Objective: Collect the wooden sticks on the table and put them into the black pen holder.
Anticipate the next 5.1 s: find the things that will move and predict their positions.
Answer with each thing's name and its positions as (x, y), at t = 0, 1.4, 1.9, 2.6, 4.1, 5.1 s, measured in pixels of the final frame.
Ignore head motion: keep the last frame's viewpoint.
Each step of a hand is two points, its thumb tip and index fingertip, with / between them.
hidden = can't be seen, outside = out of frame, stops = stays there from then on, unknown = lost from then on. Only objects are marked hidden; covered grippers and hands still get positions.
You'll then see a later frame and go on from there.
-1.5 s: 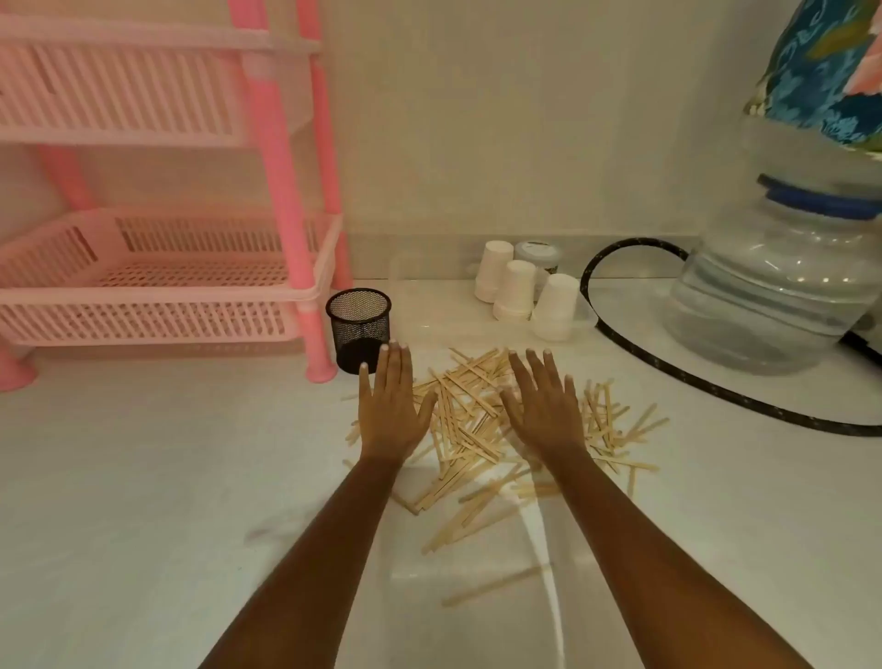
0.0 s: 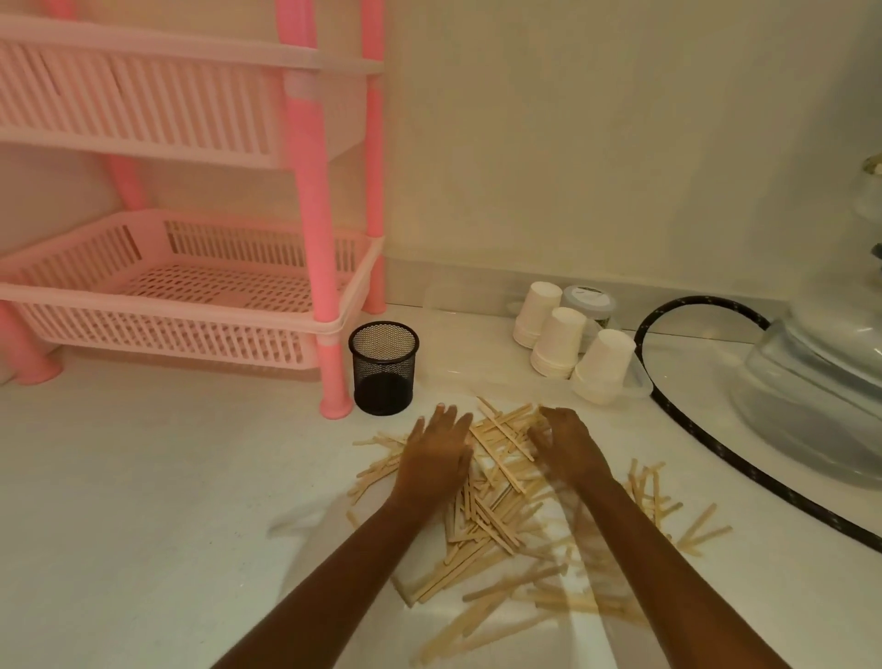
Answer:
bunch of wooden sticks: hidden (509, 443) (532, 411) (508, 396) (384, 364) hidden
bunch of wooden sticks: hidden hidden hidden hidden (447, 460) (415, 314)
left hand: (468, 438)/(470, 401) (499, 428)/(495, 423) (498, 421)/(494, 378) (513, 384)/(529, 389) (412, 408)/(424, 397) (419, 429)/(406, 423)
right hand: (531, 427)/(538, 408) (512, 447)/(508, 431) (552, 402)/(542, 403) (510, 396)/(495, 403) (447, 455)/(446, 466) (416, 303)/(410, 300)

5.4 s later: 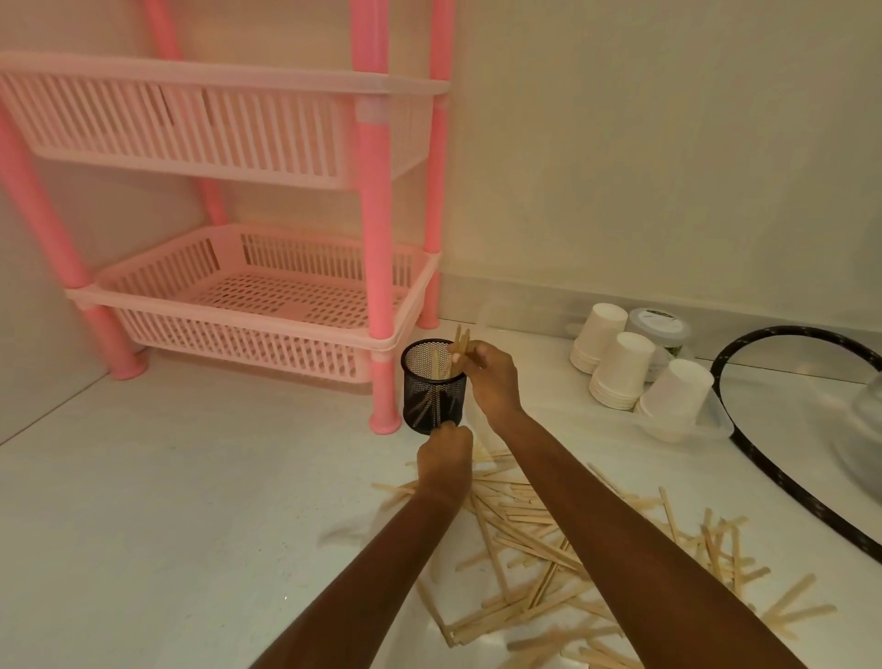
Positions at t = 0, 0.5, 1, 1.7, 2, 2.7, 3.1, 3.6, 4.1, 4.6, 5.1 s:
bunch of wooden sticks: hidden (450, 454) (511, 376) (500, 426) (501, 432) (493, 324) (467, 341) (455, 370) stops
left hand: (457, 445)/(458, 437) (458, 439)/(466, 443) (500, 395)/(507, 398) (486, 435)/(497, 432) (452, 423)/(462, 418) (430, 440)/(415, 439) (420, 438)/(416, 435) (448, 455)/(425, 441) (459, 472)/(454, 457) (454, 516)/(455, 502) (444, 453)/(453, 443)
right hand: (457, 357)/(449, 350) (528, 380)/(522, 366) (519, 363)/(504, 358) (488, 420)/(470, 412) (487, 431)/(470, 429) (485, 311)/(472, 311) (451, 332)/(443, 339) (505, 381)/(504, 372) (489, 486)/(486, 446) (511, 479)/(495, 458) (508, 479)/(509, 448)

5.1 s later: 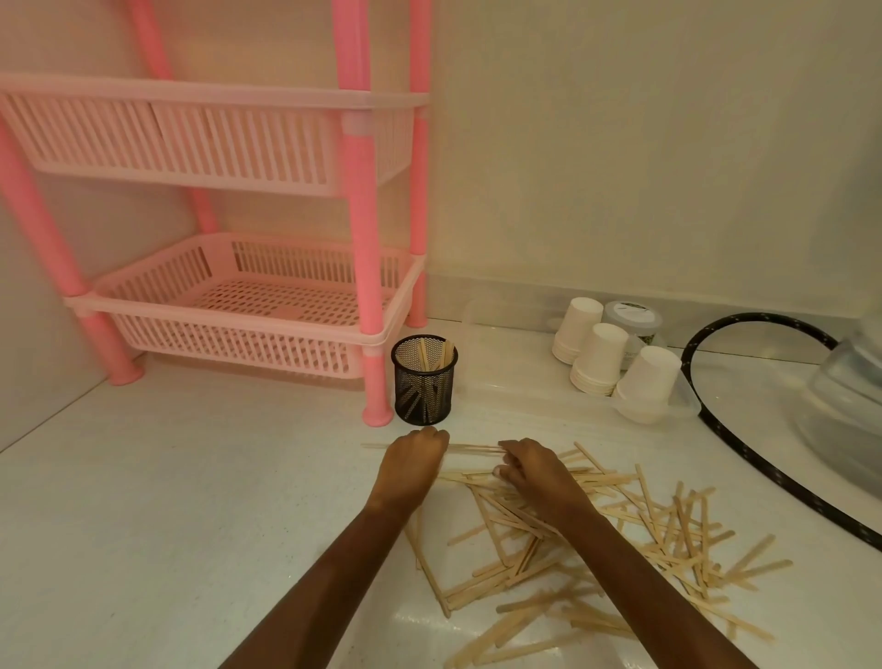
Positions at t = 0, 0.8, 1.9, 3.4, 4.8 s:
bunch of wooden sticks: (455, 448) (413, 282) hidden hidden hidden
bunch of wooden sticks: hidden hidden (535, 473) (584, 425) (495, 354)
bunch of wooden sticks: hidden hidden (485, 477) (466, 482) (414, 302)
left hand: (434, 440)/(442, 431) (413, 293)/(420, 282) (500, 489)/(496, 452) (474, 464)/(482, 455) (409, 299)/(428, 295)
right hand: (494, 462)/(495, 434) (454, 466)/(447, 457) (541, 482)/(531, 453) (585, 428)/(572, 418) (504, 326)/(501, 320)

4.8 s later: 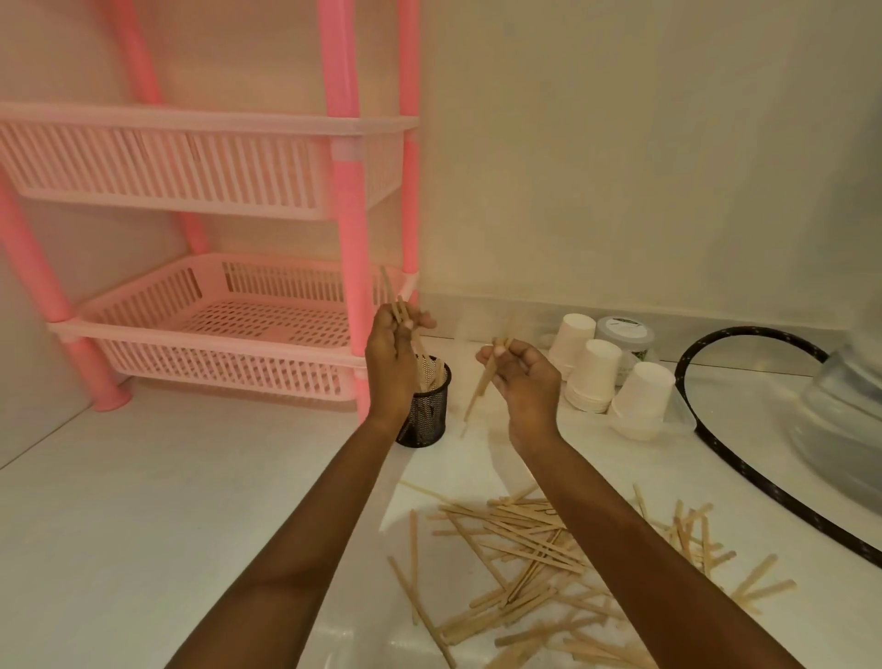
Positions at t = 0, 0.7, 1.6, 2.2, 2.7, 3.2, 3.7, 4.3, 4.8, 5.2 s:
bunch of wooden sticks: (488, 375) (437, 369) hidden hidden hidden hidden hidden hidden hidden hidden
bunch of wooden sticks: (405, 324) (416, 369) hidden hidden hidden hidden hidden hidden hidden hidden
bunch of wooden sticks: hidden hidden (541, 507) (575, 505) (572, 507) (520, 454) (493, 433) (458, 435) (437, 405) (403, 311)
bunch of wooden sticks: hidden hidden hidden hidden hidden hidden hidden (514, 501) (524, 488) (525, 403)
left hand: (400, 321)/(419, 317) (405, 361)/(406, 337) (510, 459)/(504, 426) (552, 506)/(539, 495) (542, 494)/(545, 495) (502, 460)/(512, 478) (482, 452)/(490, 460) (455, 438)/(469, 433) (432, 402)/(445, 394) (401, 320)/(412, 315)
right hand: (496, 346)/(494, 341) (439, 362)/(442, 350) (593, 479)/(580, 459) (601, 520)/(606, 497) (612, 510)/(608, 476) (597, 484)/(605, 453) (510, 509)/(517, 460) (540, 501)/(517, 498) (531, 488)/(516, 480) (518, 379)/(507, 378)

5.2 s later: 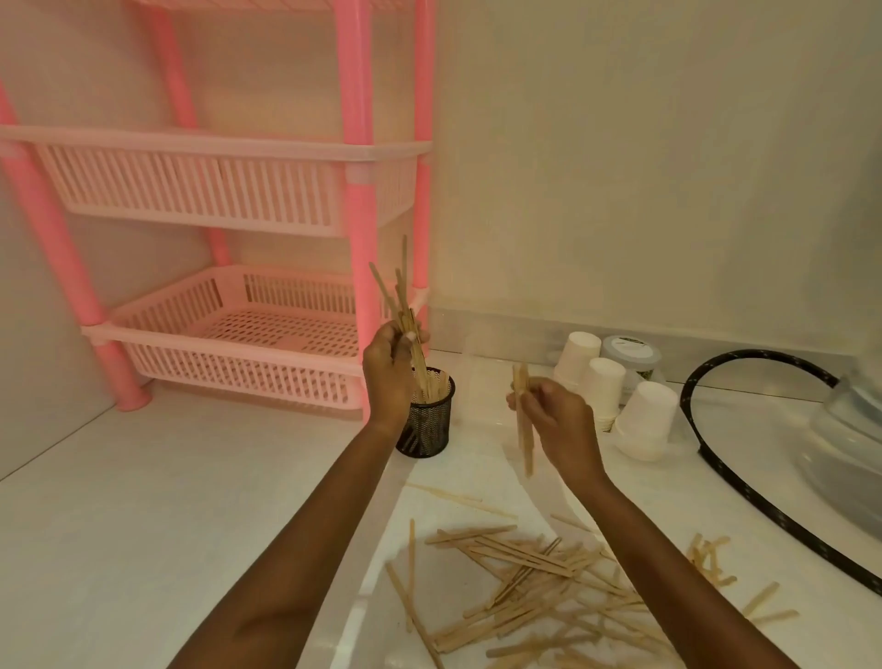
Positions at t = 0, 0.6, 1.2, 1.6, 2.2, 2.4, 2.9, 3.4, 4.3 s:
bunch of wooden sticks: (409, 324) (410, 363) (416, 373) (414, 375) (419, 387) hidden hidden hidden hidden
bunch of wooden sticks: (524, 417) (449, 363) (447, 374) (451, 363) (440, 384) hidden hidden hidden hidden
left hand: (407, 333)/(417, 329) (406, 372)/(418, 367) (412, 376)/(424, 376) (410, 379)/(417, 359) (414, 371)/(405, 342) (410, 367)/(413, 341) (434, 398)/(422, 372) (432, 396)/(425, 366) (458, 375)/(455, 349)
right hand: (518, 393)/(506, 392) (455, 353)/(446, 351) (459, 360)/(446, 366) (466, 344)/(455, 345) (445, 376)/(449, 341) (450, 381)/(445, 351) (456, 391)/(465, 347) (443, 396)/(447, 371) (483, 457)/(475, 419)

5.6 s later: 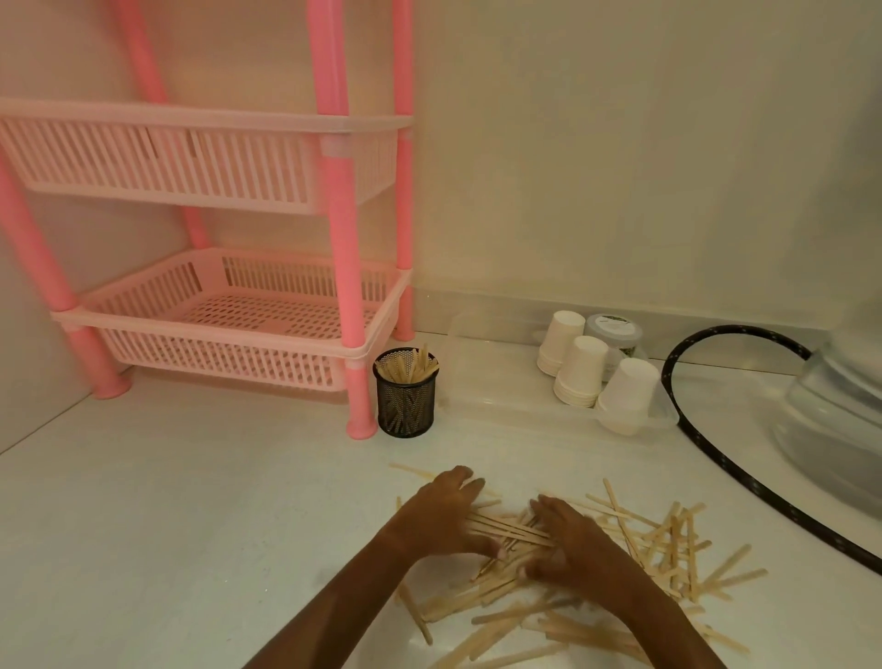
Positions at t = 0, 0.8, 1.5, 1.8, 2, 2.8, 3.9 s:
bunch of wooden sticks: (511, 530) (508, 512) (544, 466) (542, 455) (546, 451) (521, 384) (417, 363)
small bunch of wooden sticks: hidden (468, 509) (455, 496) (454, 499) (445, 495) (413, 355) (405, 366)
left hand: (509, 562)/(483, 479) (475, 492)/(481, 487) (472, 489)/(467, 484) (468, 485)/(468, 478) (460, 531)/(464, 511) (400, 336)/(418, 330) (402, 344)/(411, 334)
right hand: (510, 562)/(523, 487) (518, 566)/(511, 543) (562, 467)/(533, 449) (553, 459)/(544, 470) (558, 458)/(547, 466) (509, 384)/(502, 375) (419, 342)/(430, 303)

